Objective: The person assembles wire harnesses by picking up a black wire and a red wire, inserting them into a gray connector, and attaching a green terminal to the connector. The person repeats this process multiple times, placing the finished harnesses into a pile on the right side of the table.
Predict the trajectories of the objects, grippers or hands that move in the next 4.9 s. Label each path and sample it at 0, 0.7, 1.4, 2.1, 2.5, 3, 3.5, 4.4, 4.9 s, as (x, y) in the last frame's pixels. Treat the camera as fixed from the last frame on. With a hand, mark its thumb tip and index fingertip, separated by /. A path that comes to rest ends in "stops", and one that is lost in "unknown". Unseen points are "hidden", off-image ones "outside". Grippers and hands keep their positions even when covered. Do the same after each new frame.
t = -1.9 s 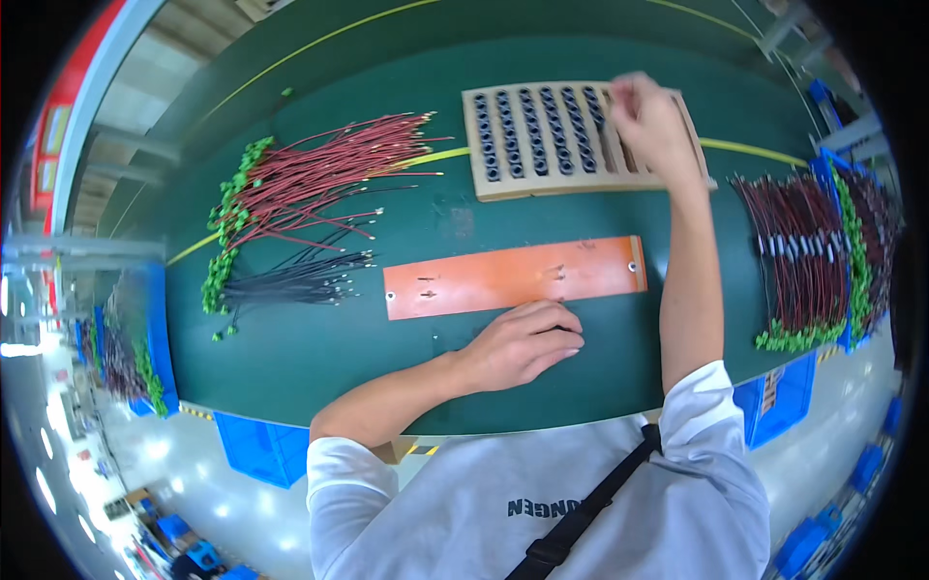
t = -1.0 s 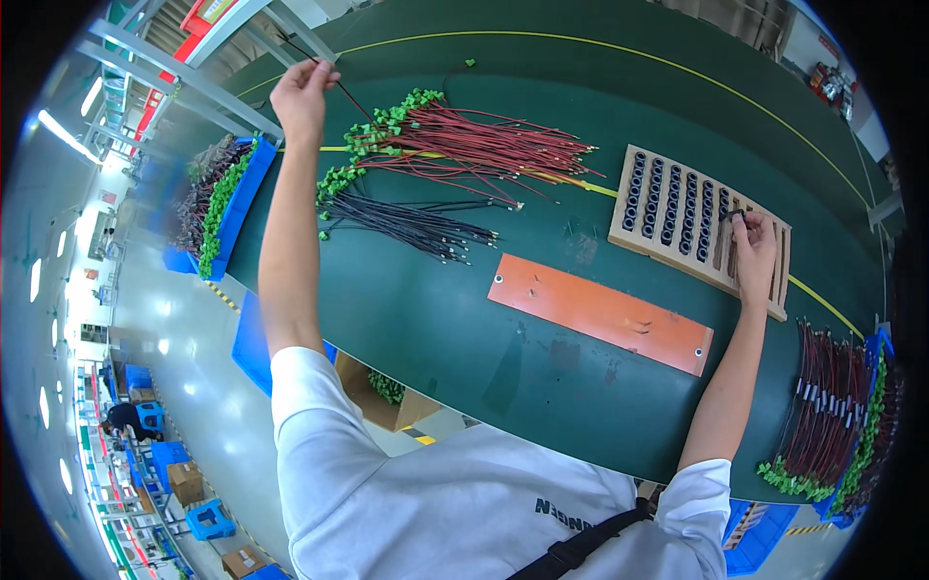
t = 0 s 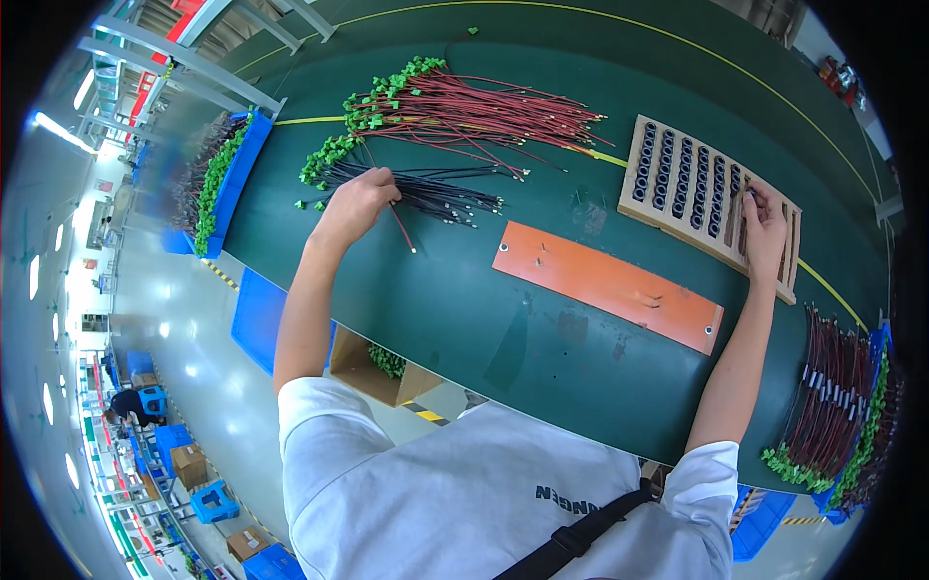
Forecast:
gray ferrite sleeve: (750, 191) (750, 189) (752, 192) (756, 193) (762, 221) (770, 281) (746, 307) (718, 301) (703, 299)
red wire with green terminal: (392, 210) (265, 118) (386, 154) (305, 154) (428, 247) (570, 343) (385, 227) (583, 308) (585, 298)
black wire with green terminal: (399, 188) (290, 144) (384, 171) (309, 168) (430, 246) (562, 344) (386, 230) (587, 308) (593, 299)
left hand: (386, 202)/(394, 197) (271, 120)/(271, 111) (387, 155)/(391, 153) (312, 127)/(312, 118) (441, 212)/(443, 200) (649, 333)/(645, 322) (425, 200)/(423, 206) (637, 318)/(640, 319) (636, 309)/(640, 313)
right hand: (748, 194)/(750, 182) (749, 193)/(752, 181) (748, 192)/(751, 181) (753, 191)/(754, 183) (791, 201)/(785, 196) (780, 297)/(773, 270) (756, 310)/(757, 294) (722, 304)/(725, 286) (706, 302)/(708, 280)

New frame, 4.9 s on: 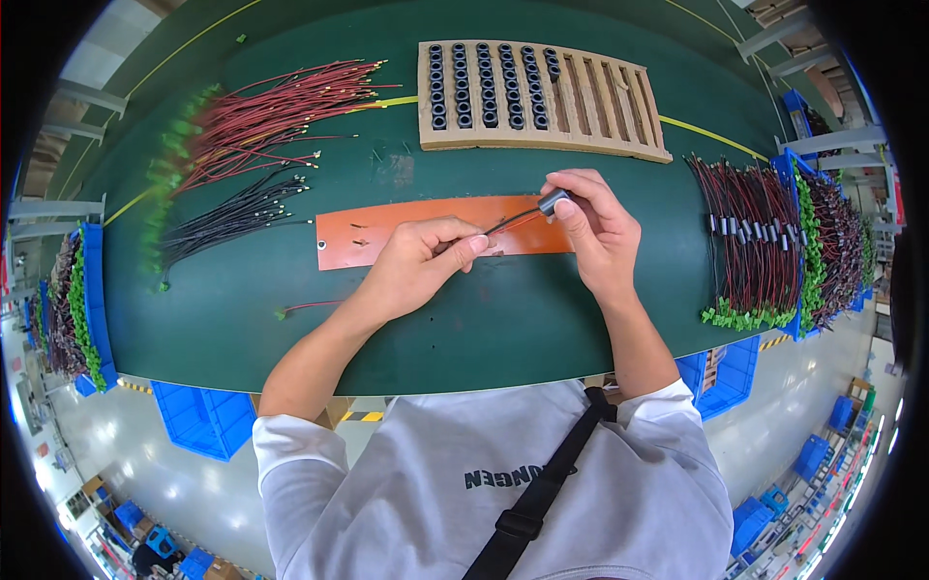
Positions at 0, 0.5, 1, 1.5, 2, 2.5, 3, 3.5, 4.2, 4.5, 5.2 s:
gray ferrite sleeve: (553, 202) (549, 200) (506, 232) (570, 189) (465, 237) (437, 215) stops
red wire with green terminal: (424, 257) (424, 259) (428, 262) (486, 232) (494, 226) (462, 210) (479, 212) (484, 213) (507, 214) (505, 219) (501, 219)
black wire with green terminal: (433, 254) (433, 255) (432, 260) (486, 229) (491, 226) (480, 207) (474, 211) (477, 208) (488, 204) (513, 215) (471, 210)
left hand: (482, 243)/(492, 243) (483, 240)/(496, 241) (487, 249)/(495, 248) (472, 243)/(474, 244) (432, 267)/(439, 241) (335, 243)/(337, 213) (337, 236)/(340, 213) (343, 234)/(347, 213) (353, 261)/(343, 238) (346, 253)/(345, 234) (346, 249)/(349, 235)
right hand: (559, 203)/(551, 178) (556, 204)/(546, 179) (525, 224)/(505, 194) (591, 177)/(557, 170) (489, 213)/(455, 225) (457, 195)/(426, 203) (452, 204)/(426, 214) (436, 220)/(421, 212) stops

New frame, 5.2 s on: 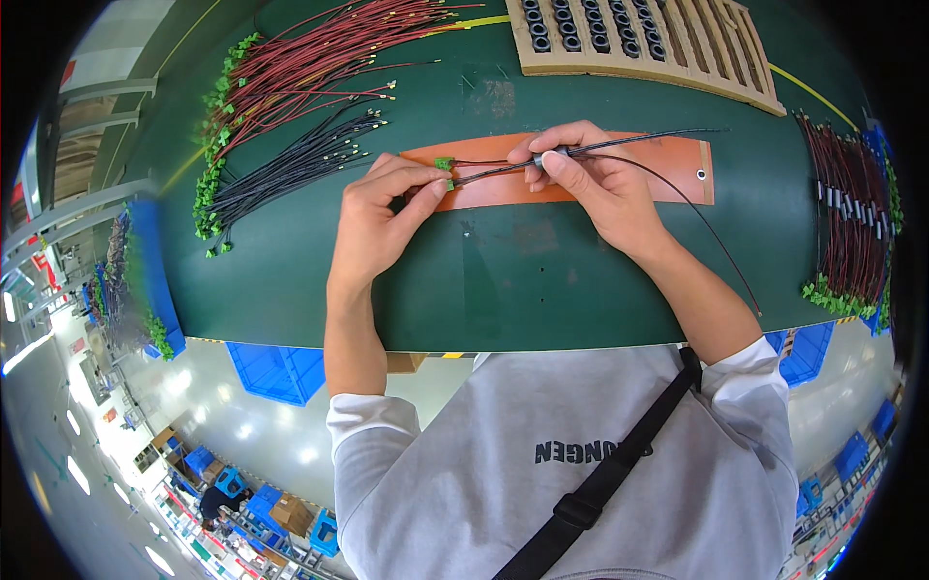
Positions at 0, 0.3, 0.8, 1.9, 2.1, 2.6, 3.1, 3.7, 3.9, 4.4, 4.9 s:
gray ferrite sleeve: (549, 158) (552, 159) (534, 171) (534, 171) (537, 171) (536, 167) (526, 173) (559, 177) hidden hidden hidden
red wire with green terminal: (627, 161) (623, 165) (586, 138) (483, 96) (488, 92) (490, 112) (496, 131) (560, 184) (566, 199) (561, 196) (558, 172)
black wire with green terminal: (588, 146) (601, 146) (596, 110) (482, 94) (488, 91) (490, 110) (501, 127) (564, 178) (575, 175) (563, 165) (556, 168)
left hand: (438, 189)/(440, 174) (438, 180)/(444, 155) (466, 213)/(490, 189) (464, 175)/(456, 166) (479, 167)/(470, 160) (493, 197)/(477, 188) (524, 192)/(515, 170) (577, 170)/(580, 147) (590, 175)/(591, 167) (589, 166)/(591, 166) (588, 166)/(589, 167)
right hand: (552, 157)/(534, 151) (546, 161)/(533, 152) (514, 192)/(507, 170) (534, 141)/(522, 166) (536, 137)/(523, 161) (536, 135)/(523, 159) (542, 152)/(527, 149) (665, 154)/(650, 151) (651, 153)/(638, 145) (629, 156)/(628, 164) (631, 157)/(629, 170)

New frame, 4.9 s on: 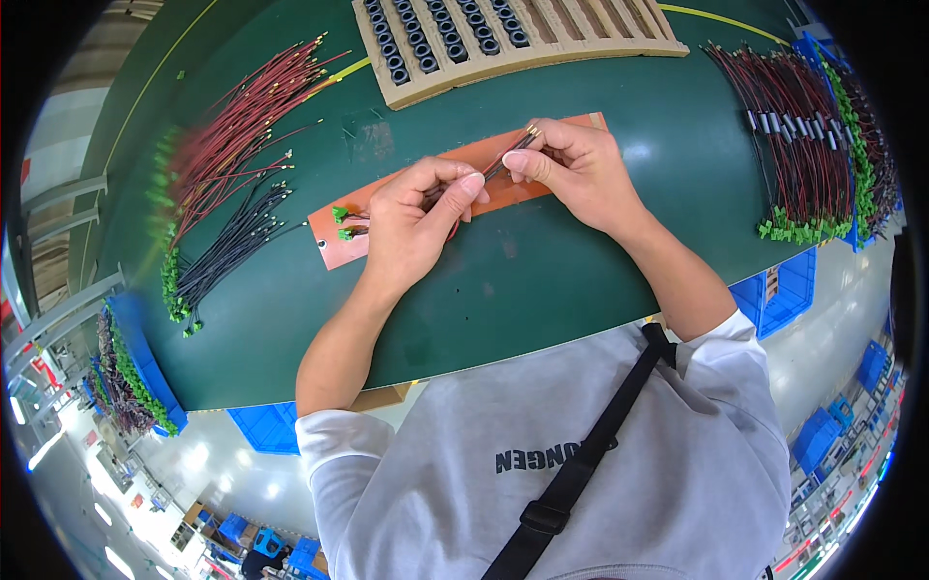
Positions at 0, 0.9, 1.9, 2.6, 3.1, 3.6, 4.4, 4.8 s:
gray ferrite sleeve: hidden (452, 193) (462, 180) (487, 176) hidden hidden hidden hidden
red wire with green terminal: (443, 196) (452, 196) (462, 179) (484, 174) (516, 166) (538, 153) (513, 173) (491, 185)
black wire with green terminal: (440, 193) (452, 190) (462, 173) (484, 171) (515, 169) (538, 156) (508, 174) (487, 187)
left hand: (472, 181)/(476, 180) (428, 198)/(428, 190) (463, 191)/(454, 185) (483, 182)/(470, 149) (539, 150)/(538, 146) (560, 151)/(555, 160) (558, 144)/(550, 157) (557, 148)/(546, 157)
right hand: (509, 158)/(516, 170) (519, 154)/(542, 158) (531, 159)/(548, 160) (558, 146)/(576, 152) (571, 142)/(588, 153) (568, 135)/(584, 145) (564, 136)/(592, 145) (564, 128)/(590, 142)

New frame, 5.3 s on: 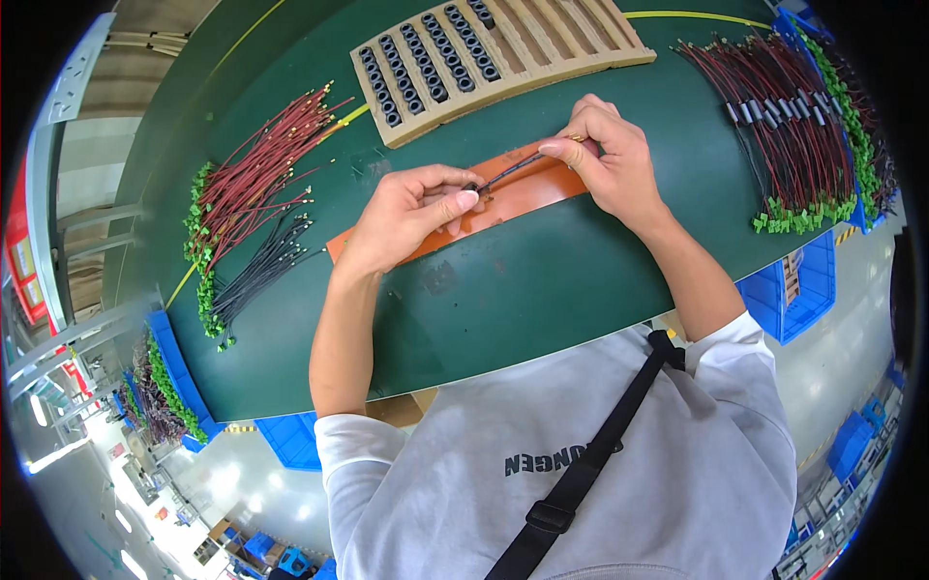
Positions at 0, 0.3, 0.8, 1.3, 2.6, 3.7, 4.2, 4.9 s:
gray ferrite sleeve: (470, 193) (467, 196) (446, 198) (452, 204) (452, 207) (402, 199) (445, 189) (477, 193)
red wire with green terminal: (482, 188) (477, 195) (457, 193) (463, 200) (461, 205) (428, 180) (457, 183) (488, 188)
black wire with green terminal: (479, 191) (474, 196) (453, 194) (460, 201) (458, 205) (426, 187) (455, 186) (485, 193)
left hand: (472, 195)/(480, 186) (468, 201)/(476, 189) (461, 211)/(464, 181) (469, 221)/(470, 187) (461, 219)/(467, 188) (404, 202)/(416, 169) (449, 201)/(444, 178) (473, 216)/(491, 219)
right hand: (542, 148)/(562, 149) (544, 148)/(563, 151) (514, 140)/(507, 147) (523, 125)/(499, 150) (524, 136)/(508, 152) (405, 207)/(391, 190) (474, 156)/(457, 163) (497, 124)/(473, 151)

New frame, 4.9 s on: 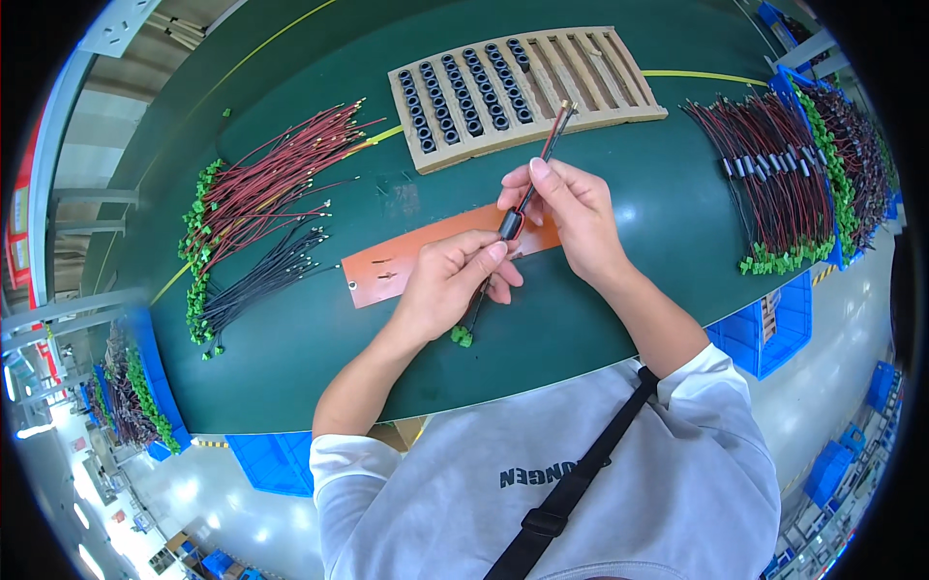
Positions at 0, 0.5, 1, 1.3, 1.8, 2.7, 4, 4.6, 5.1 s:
gray ferrite sleeve: (511, 225) (530, 234) (535, 251) (522, 247) (616, 211) (733, 170) stops
red wire with green terminal: (514, 222) (530, 231) (537, 245) (524, 241) (654, 228) (735, 174) stops
black wire with green terminal: (511, 226) (533, 236) (536, 249) (523, 246) (653, 233) (732, 175) stops
red wire with green terminal: hidden hidden hidden hidden hidden hidden (160, 225) (256, 294) (193, 303)
left hand: (499, 246)/(513, 251) (518, 257)/(530, 278) (525, 277)/(542, 286) (510, 271)/(530, 276) (533, 290)/(541, 272) (546, 297)/(552, 287) (135, 214)/(133, 204) (250, 293)/(248, 286) (192, 298)/(187, 287)
right hand: (535, 164)/(507, 186) (535, 165)/(512, 188) (562, 142)/(531, 151) (545, 152)/(516, 163) (657, 173)/(645, 141) (591, 132)/(592, 119) (534, 55)/(545, 52) stops

